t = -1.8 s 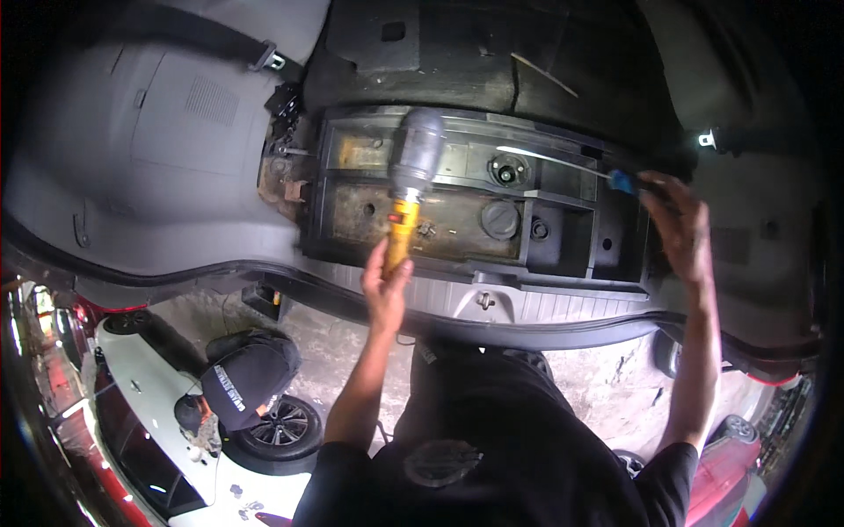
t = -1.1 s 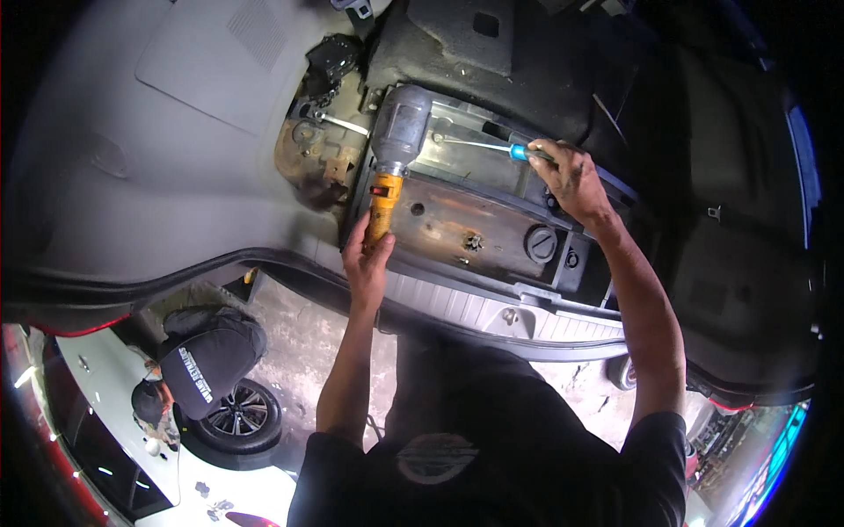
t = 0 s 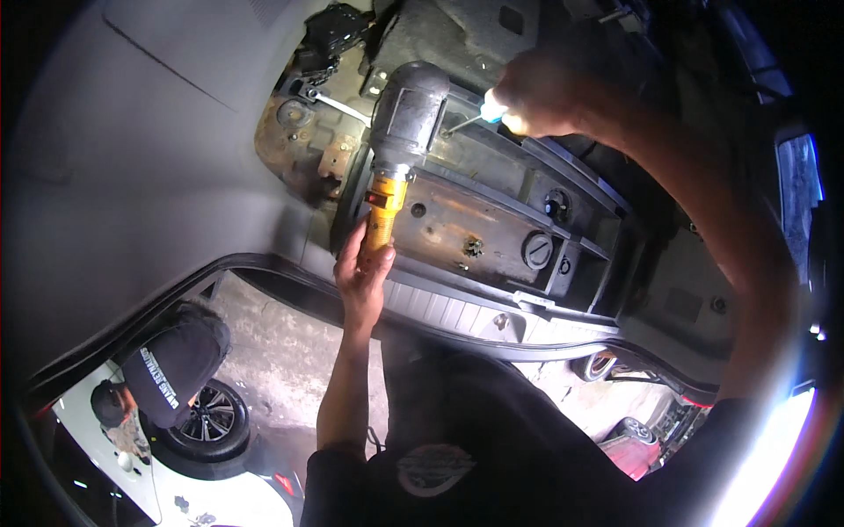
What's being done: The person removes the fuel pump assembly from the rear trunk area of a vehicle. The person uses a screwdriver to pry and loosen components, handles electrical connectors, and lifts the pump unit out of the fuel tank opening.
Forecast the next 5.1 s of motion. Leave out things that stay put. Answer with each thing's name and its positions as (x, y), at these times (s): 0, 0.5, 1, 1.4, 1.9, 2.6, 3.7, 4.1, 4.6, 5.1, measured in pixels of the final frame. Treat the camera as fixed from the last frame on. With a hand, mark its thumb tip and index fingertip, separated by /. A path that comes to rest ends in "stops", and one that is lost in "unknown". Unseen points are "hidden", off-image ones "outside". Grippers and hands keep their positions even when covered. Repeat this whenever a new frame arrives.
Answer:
work light with yellow handle: (396, 161) (374, 166) (361, 172) (366, 160) (359, 176) (353, 166) (367, 159) (355, 170) (356, 166) (365, 163)
long blue-handled screwdriver: (484, 116) (464, 104) (473, 113) (465, 109) (467, 112) (454, 105) (552, 235) (479, 250) stops
metal T-handle socket wrench: (598, 120) (598, 120) (598, 120) (598, 120) (598, 120) (598, 120) (598, 120) (598, 120) (614, 134) (598, 141)
left hand: (391, 250)/(372, 220) (378, 255)/(351, 227) (372, 263)/(345, 236) (373, 250)/(351, 224) (373, 266)/(345, 241) (369, 256)/(340, 231) (372, 250)/(350, 222) (361, 257)/(339, 229) (367, 249)/(344, 224) (372, 242)/(349, 216)
right hand: (506, 115)/(501, 103) (481, 99)/(484, 105) (494, 115)/(502, 112) (480, 102)/(487, 104) (484, 111)/(483, 105) (466, 92)/(470, 86) (559, 253)/(549, 232) (575, 157)/(576, 135) (616, 149)/(619, 144) (635, 150)/(626, 142)

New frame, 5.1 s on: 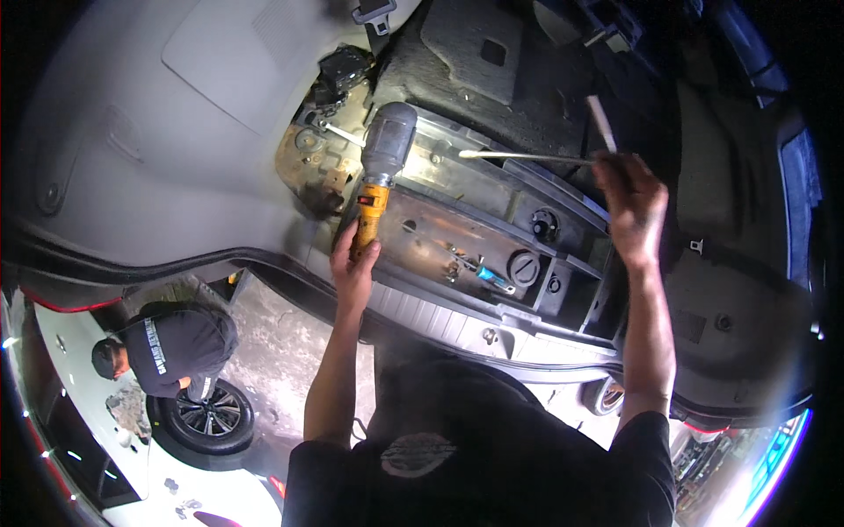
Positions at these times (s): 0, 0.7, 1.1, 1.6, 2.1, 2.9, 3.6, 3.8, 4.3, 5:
work light with yellow handle: (378, 178) (388, 175) (386, 176) (391, 173) (391, 164) (329, 164) (314, 183) (310, 186) (314, 193) (314, 193)
metal T-handle socket wrench: (561, 159) (488, 127) (472, 133) (449, 144) (482, 137) (478, 139) (461, 130) (453, 128) (469, 137) (476, 124)
left hand: (376, 245)/(361, 221) (381, 241)/(371, 220) (382, 243)/(366, 222) (391, 238)/(372, 217) (397, 226)/(377, 205) (340, 221)/(320, 208) (322, 236)/(304, 222) (319, 237)/(303, 222) (478, 136)/(477, 125) (463, 135)/(468, 131)
right hand: (602, 168)/(595, 161) (502, 107)/(501, 124) (482, 121)/(492, 129) (469, 146)/(456, 124) (517, 130)/(501, 109) (518, 130)/(506, 125) (485, 125)/(479, 98) (474, 125)/(471, 114) (495, 112)/(482, 94) (484, 107)/(478, 85)

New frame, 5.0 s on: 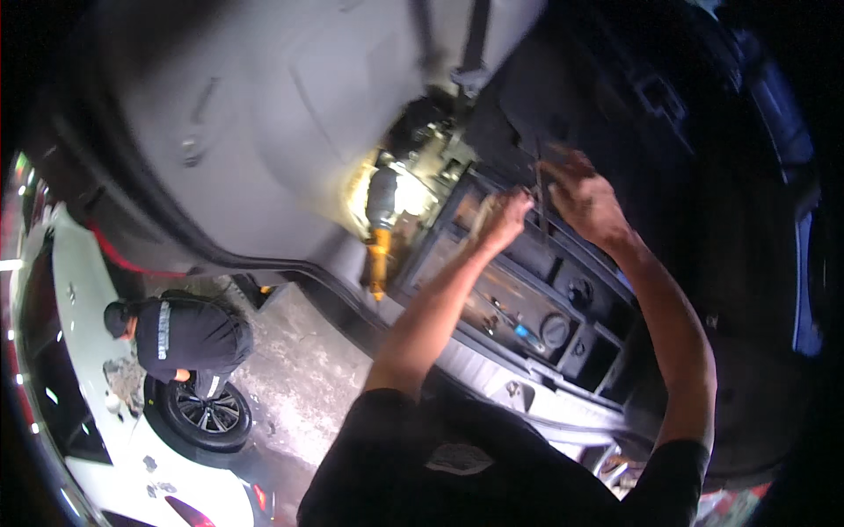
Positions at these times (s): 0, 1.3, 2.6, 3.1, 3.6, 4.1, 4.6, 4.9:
metal T-handle socket wrench: (538, 198) (544, 188) (546, 188) (544, 188) (543, 195) (524, 177) (507, 191) (522, 185)
left hand: (524, 205)/(529, 201) (542, 202)/(534, 196) (542, 201)/(536, 198) (541, 201)/(536, 197) (540, 208)/(538, 208) (515, 200)/(517, 196) (525, 200)/(522, 198) (527, 201)/(521, 200)
right hand: (552, 186)/(550, 166) (557, 199)/(551, 176) (558, 186)/(552, 161) (565, 193)/(556, 168) (558, 187)/(550, 168) (523, 202)/(526, 186) (539, 189)/(528, 171) (565, 210)/(586, 181)

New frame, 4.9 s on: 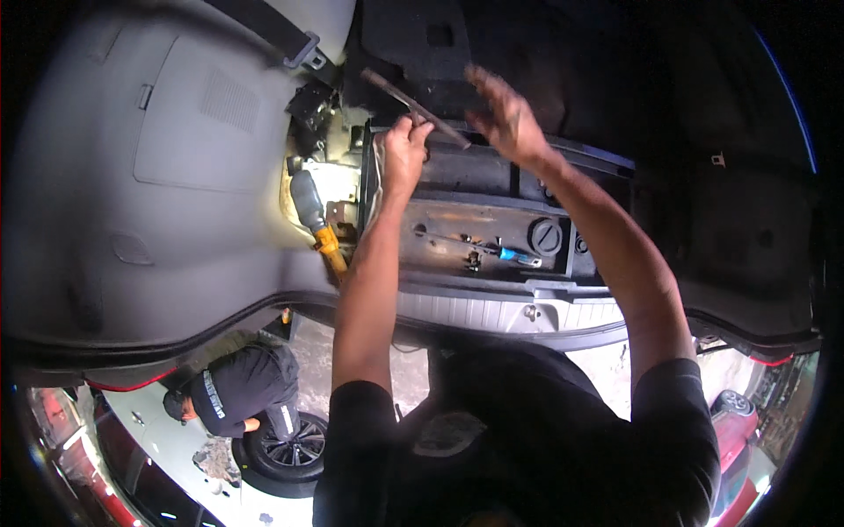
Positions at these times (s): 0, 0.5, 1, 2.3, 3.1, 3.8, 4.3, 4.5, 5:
metal T-handle socket wrench: (415, 113) (412, 122) (406, 112) (401, 108) (385, 121) (388, 122) (364, 133) (297, 126) (334, 227)
left hand: (429, 126)/(424, 128) (423, 137)/(422, 124) (423, 127)/(424, 128) (417, 126)/(417, 113) (415, 133)/(403, 135) (421, 127)/(416, 131) (381, 117)/(375, 139) (338, 137)/(344, 153) (349, 224)/(333, 210)
right hand: (468, 113)/(470, 72) (391, 64)/(390, 84) (463, 122)/(457, 114) (487, 81)/(449, 94) (490, 201)/(486, 192) (564, 283)/(559, 277) (593, 265)/(598, 245) (610, 251)/(626, 237) (603, 240)/(607, 244)

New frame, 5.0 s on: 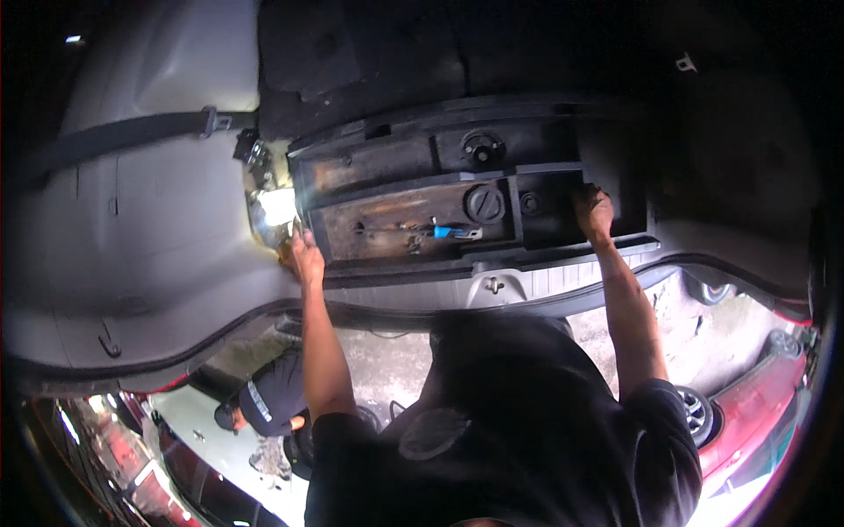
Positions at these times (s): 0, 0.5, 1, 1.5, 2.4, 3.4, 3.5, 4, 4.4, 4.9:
long blue-handled screwdriver: (431, 232) (431, 232) (431, 232) (431, 232) (431, 232) (431, 232) (431, 232) (467, 162) (519, 59) (557, 177)
metal T-handle socket wrench: (298, 237) (304, 229) (296, 236) (296, 238) (277, 59) (426, 236) (399, 225) (381, 221) stops
black plastic compartment tray: (448, 188) (455, 189) (460, 189) (458, 175) (437, 57) (421, 78) stops
left hand: (309, 232)/(296, 222) (317, 230)/(304, 207) (313, 235)/(299, 214) (308, 238)/(292, 215) (274, 80)/(271, 55) (413, 228)/(421, 217) (402, 228)/(408, 220) (420, 208)/(421, 199) (488, 180)/(486, 169) (489, 177)/(487, 172)
right hand: (575, 192)/(583, 195) (576, 196)/(584, 197) (570, 183)/(582, 183) (598, 177)/(608, 172) (601, 23)/(588, 27) (451, 224)/(444, 224) (450, 210)/(451, 200) (449, 56)/(443, 48) (575, 89)/(576, 66) (604, 205)/(596, 183)

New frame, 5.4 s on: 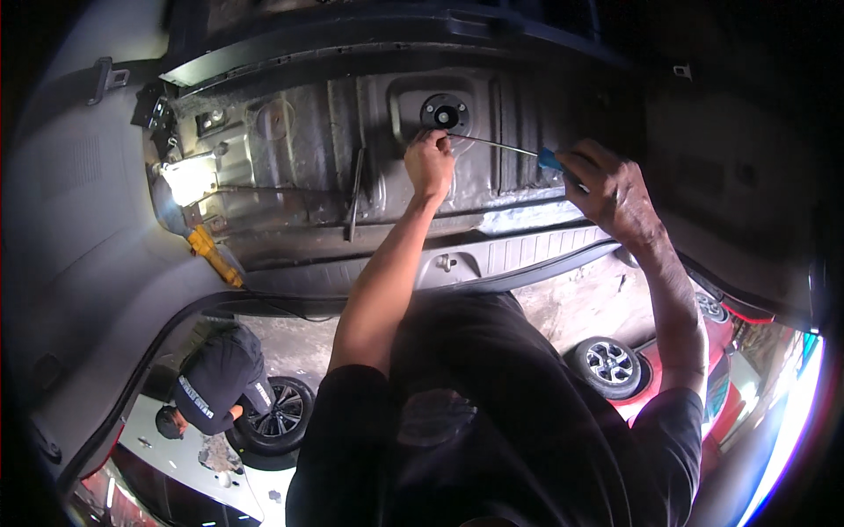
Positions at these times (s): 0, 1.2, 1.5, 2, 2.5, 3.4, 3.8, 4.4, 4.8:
long blue-handled screwdriver: (531, 154) (468, 141) (478, 145) (465, 136) (478, 152) (459, 153) (473, 152) (459, 156) (461, 156)
left hand: (445, 138)/(445, 134) (455, 136)/(453, 132) (453, 138)/(455, 132) (443, 142)/(444, 132) (517, 159)/(496, 123) (540, 151)/(525, 130) (542, 149)/(533, 131) (541, 154)/(528, 124) (541, 155)/(527, 124)
right hand: (574, 175)/(567, 160) (521, 158)/(524, 159) (541, 178)/(533, 168) (522, 147)/(514, 129) (536, 163)/(520, 148) (545, 152)/(527, 130) (548, 153)/(547, 128) (536, 168)/(528, 135) (526, 159)/(528, 123)

